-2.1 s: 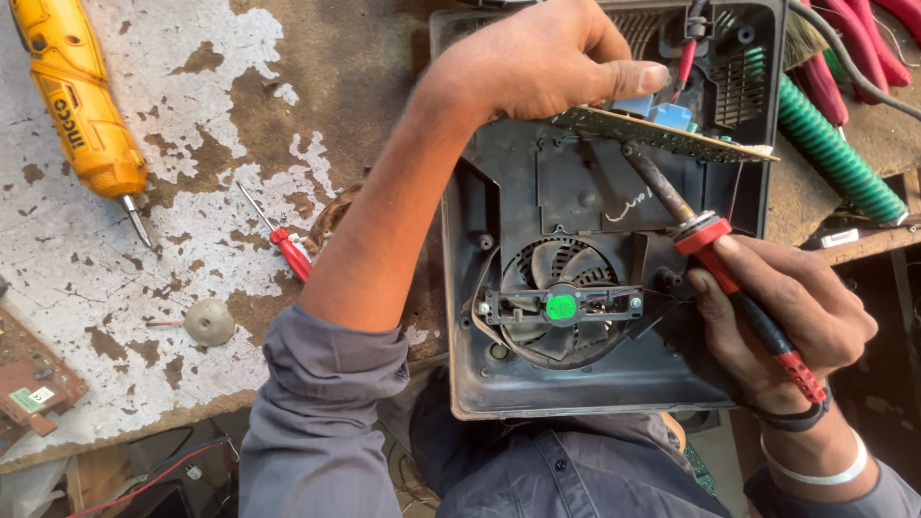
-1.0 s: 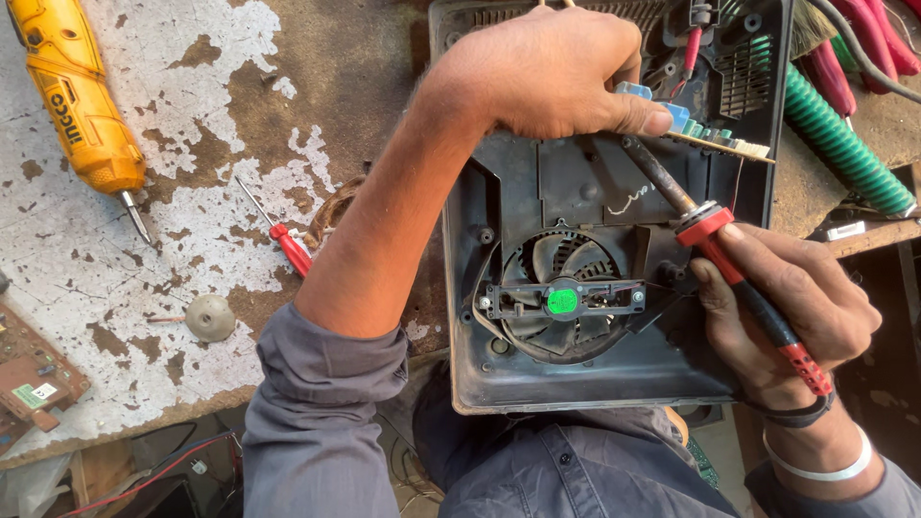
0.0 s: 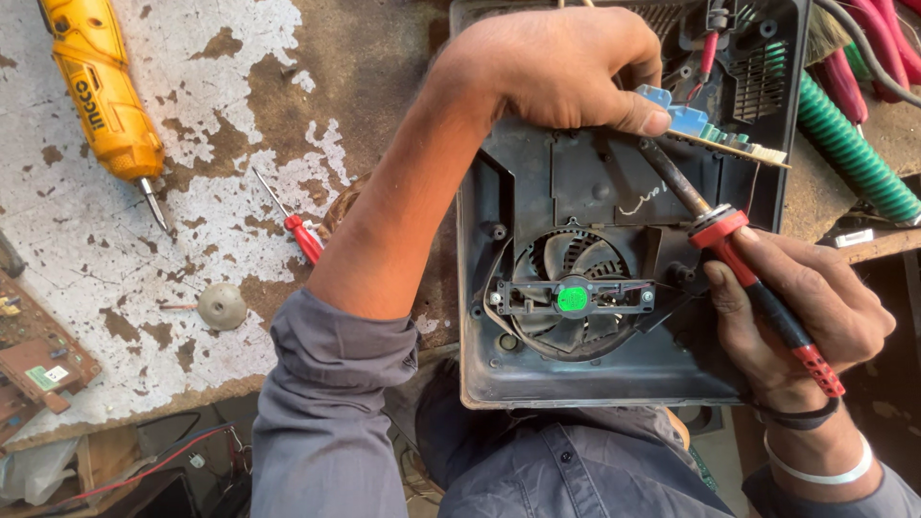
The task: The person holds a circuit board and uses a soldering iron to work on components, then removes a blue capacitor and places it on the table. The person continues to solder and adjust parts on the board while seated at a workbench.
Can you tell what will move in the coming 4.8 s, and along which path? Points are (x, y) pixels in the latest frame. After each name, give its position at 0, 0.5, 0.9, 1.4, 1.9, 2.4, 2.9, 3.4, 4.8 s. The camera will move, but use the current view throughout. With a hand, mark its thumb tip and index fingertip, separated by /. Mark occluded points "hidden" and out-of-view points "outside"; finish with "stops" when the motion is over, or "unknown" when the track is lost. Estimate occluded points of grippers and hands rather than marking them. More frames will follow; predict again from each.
red and black soldering iron: (719, 229) (721, 230) (722, 225) (725, 225) (730, 219) (711, 227) (715, 222) (707, 221) (699, 226)
circuit board: (685, 137) (688, 137) (687, 131) (689, 132) (688, 131) (687, 133) (687, 124) (646, 123) (607, 145)
blue box capacitor: (653, 96) (659, 93) (660, 86) (663, 86) (662, 84) (657, 88) (659, 85) (636, 95) outside
left hand: (661, 132)/(638, 97) (664, 128)/(638, 98) (666, 121)/(638, 95) (665, 121)/(621, 107) (662, 121)/(631, 90) (665, 128)/(630, 105) (651, 125)/(643, 104) (605, 142)/(615, 96) (688, 56)/outside
right hand: (711, 259)/(745, 238) (714, 263)/(744, 239) (714, 261)/(747, 238) (718, 263)/(750, 240) (727, 261)/(760, 229) (706, 261)/(738, 238) (706, 253)/(740, 228) (698, 264)/(737, 222) (695, 263)/(724, 224)

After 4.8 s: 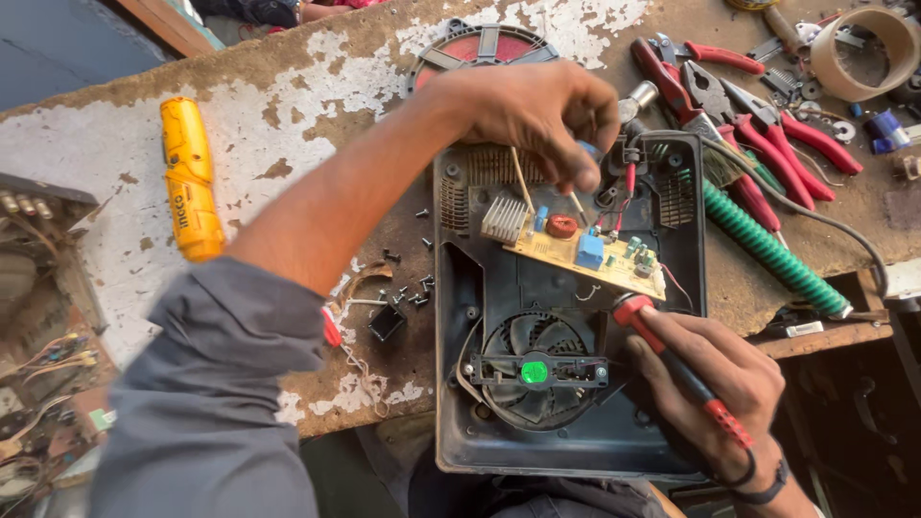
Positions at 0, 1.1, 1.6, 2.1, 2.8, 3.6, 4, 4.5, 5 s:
red and black soldering iron: (633, 309) (714, 340) (722, 320) (726, 312) (715, 357) (696, 343) (695, 359) (707, 364) outside
blue box capacitor: (586, 152) (400, 477) (415, 501) outside (433, 395) (325, 306) (350, 305) (341, 304) (341, 304)
black box capacitor: (386, 322) (386, 322) (386, 322) (386, 322) (386, 322) (386, 322) (386, 322) (421, 295) hidden
left hand: (589, 190)/(591, 154) outside/(387, 451) outside/(405, 472) outside/(420, 493) (361, 415)/(423, 387) (336, 326)/(300, 298) (390, 346)/(361, 313) (377, 322)/(411, 284) (457, 293)/(457, 251)
right hand: (636, 340)/(649, 307) (741, 373)/(719, 347) (769, 385)/(739, 356) (785, 384)/(743, 353) (749, 402)/(728, 367) (731, 390)/(706, 350) (724, 399)/(705, 362) (736, 403)/(718, 367) outside

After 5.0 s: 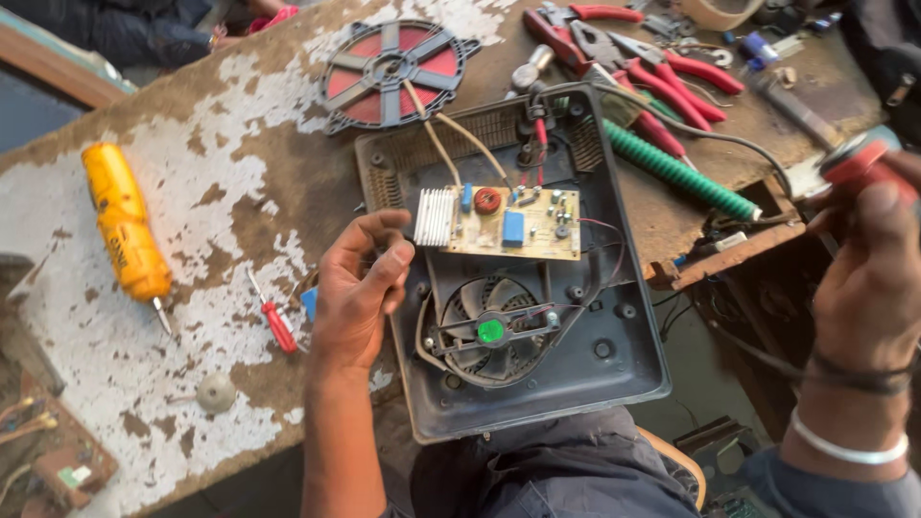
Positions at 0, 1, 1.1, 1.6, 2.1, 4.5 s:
red and black soldering iron: (858, 161) hidden hidden hidden (720, 198) (613, 236)
circuit board: (501, 222) (533, 172) (530, 172) (532, 154) stops
left hand: (410, 250)/(405, 216) (448, 146)/(438, 144) (443, 133)/(437, 138) (455, 91)/(455, 112) (459, 88)/(451, 111) (450, 109)/(441, 119)
right hand: (871, 206)/(859, 178) outside (669, 23)/(669, 28) (751, 119)/(723, 136) (761, 186)/(741, 237) (625, 252)/(637, 227)

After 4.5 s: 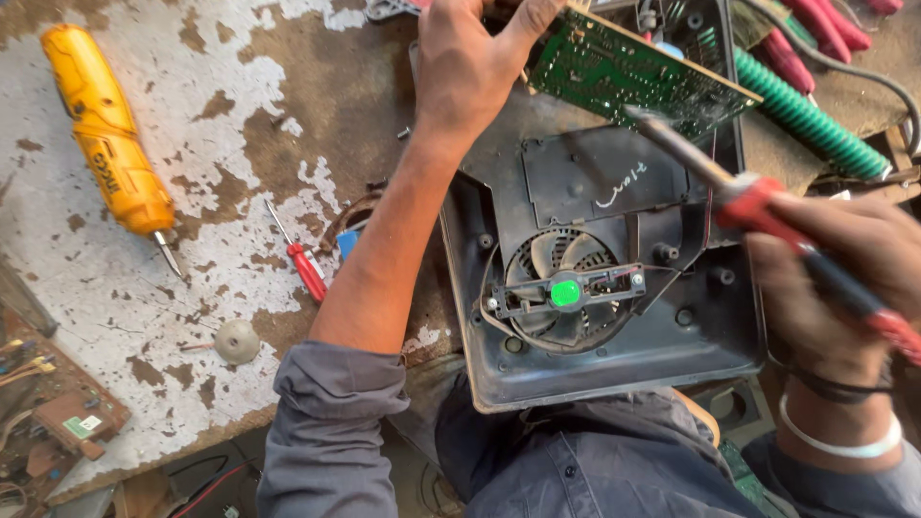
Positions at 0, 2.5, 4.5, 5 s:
red and black soldering iron: (750, 203) (702, 155) hidden hidden
circuit board: (639, 78) hidden (664, 102) (593, 157)
right hand: (763, 226)/(792, 195) (704, 199)/(696, 178) unknown

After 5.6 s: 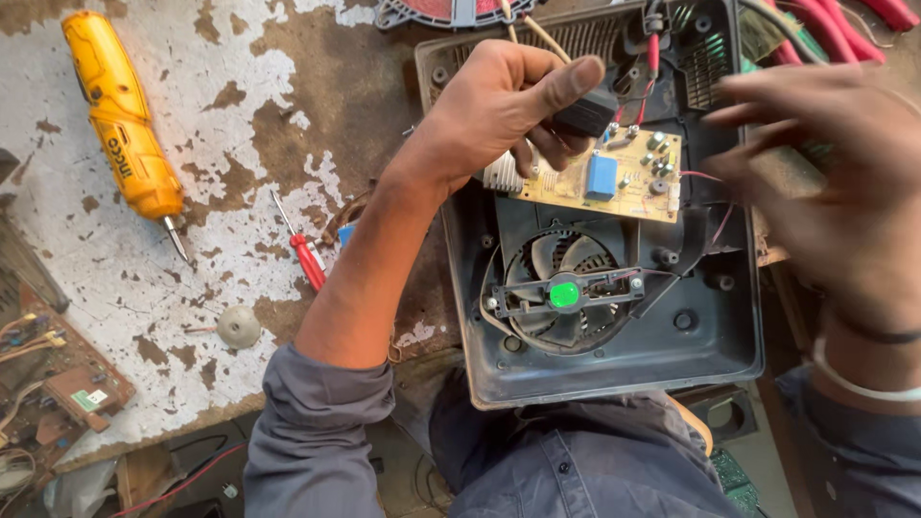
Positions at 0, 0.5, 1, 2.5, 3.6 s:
black box capacitor: (584, 115) (597, 133) (582, 171) (597, 146) (591, 140)
left hand: (584, 81)/(582, 117) (589, 77)/(587, 86) (532, 206)/(567, 99) (559, 179)/(580, 82) unknown
right hand: (720, 165)/(739, 87) (593, 163)/(608, 99) (583, 161)/(590, 136) (602, 153)/(607, 125) (604, 159)/(604, 131)

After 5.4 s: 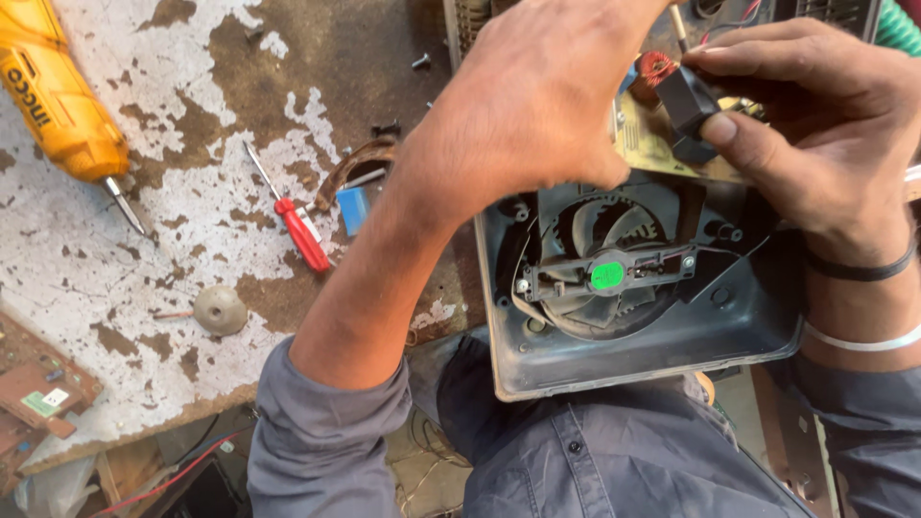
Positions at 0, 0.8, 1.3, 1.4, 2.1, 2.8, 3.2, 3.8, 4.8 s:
circuit board: (662, 132) (653, 129) (659, 142) (664, 139) (664, 123) (646, 132) (646, 135) (645, 134) (711, 112)
black box capacitor: (688, 101) (685, 103) (726, 92) (724, 90) (731, 98) (682, 113) (675, 108) (666, 115) (711, 106)
left hand: (615, 142)/outside (629, 130)/(639, 31) (679, 122)/(646, 53) (677, 115)/(649, 51) (590, 139)/(638, 40) (603, 161)/(629, 69) (603, 160)/(625, 74) (611, 157)/(625, 75) (628, 156)/(641, 60)
right hand: (711, 121)/(715, 58) (701, 133)/(710, 90) (770, 104)/(739, 64) (759, 106)/(740, 75) (757, 110)/(745, 61) (701, 118)/(696, 83) (698, 118)/(693, 94) (689, 123)/(685, 97) (702, 140)/(704, 71)

